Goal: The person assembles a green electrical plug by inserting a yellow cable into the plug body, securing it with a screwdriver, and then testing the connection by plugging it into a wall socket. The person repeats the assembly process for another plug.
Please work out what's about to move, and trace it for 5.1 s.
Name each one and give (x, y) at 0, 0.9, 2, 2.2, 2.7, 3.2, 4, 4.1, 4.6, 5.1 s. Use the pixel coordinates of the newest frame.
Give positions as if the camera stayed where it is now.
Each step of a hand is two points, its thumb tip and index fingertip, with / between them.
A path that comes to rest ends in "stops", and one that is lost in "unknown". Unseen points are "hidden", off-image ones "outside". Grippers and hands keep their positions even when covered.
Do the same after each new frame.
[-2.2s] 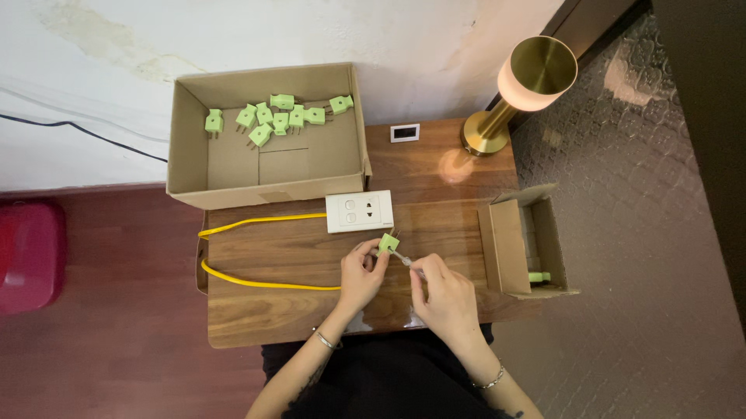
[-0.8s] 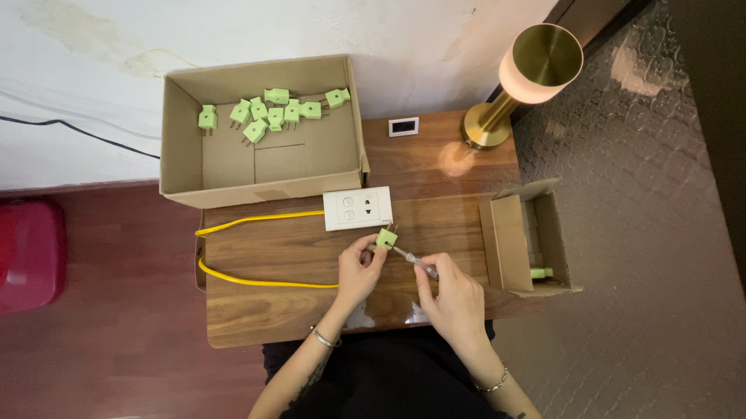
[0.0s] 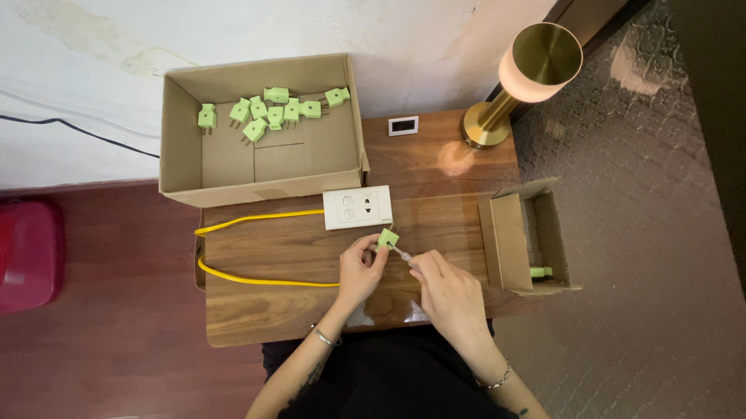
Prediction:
green electrical plug: (388, 239) (388, 239) (386, 238) (386, 239) (390, 242) (382, 248) (377, 204) (376, 202) (364, 202) (366, 200)
clear-handled screwdriver: (408, 258) (410, 255) (427, 225) stops
yellow cable: (249, 280) (250, 282) (249, 282) (248, 282) (249, 283) (246, 281) (254, 241) (254, 240) (250, 230) (250, 227)
left hand: (384, 249)/(384, 238) (383, 251)/(383, 240) (382, 250)/(382, 239) (382, 250)/(381, 239) (384, 252)/(384, 242) (385, 255)/(380, 250) (358, 247)/(363, 241) (352, 240)/(352, 231) (353, 220)/(341, 202) (351, 218)/(341, 197)
right hand: (411, 270)/(416, 270) (409, 261)/(418, 260) (430, 240)/(437, 240) (425, 236)/(433, 237) (419, 241)/(424, 234) (388, 250)/(380, 240) (369, 210)/(367, 202) (368, 207)/(365, 200) (358, 207)/(358, 195) (359, 206)/(361, 192)

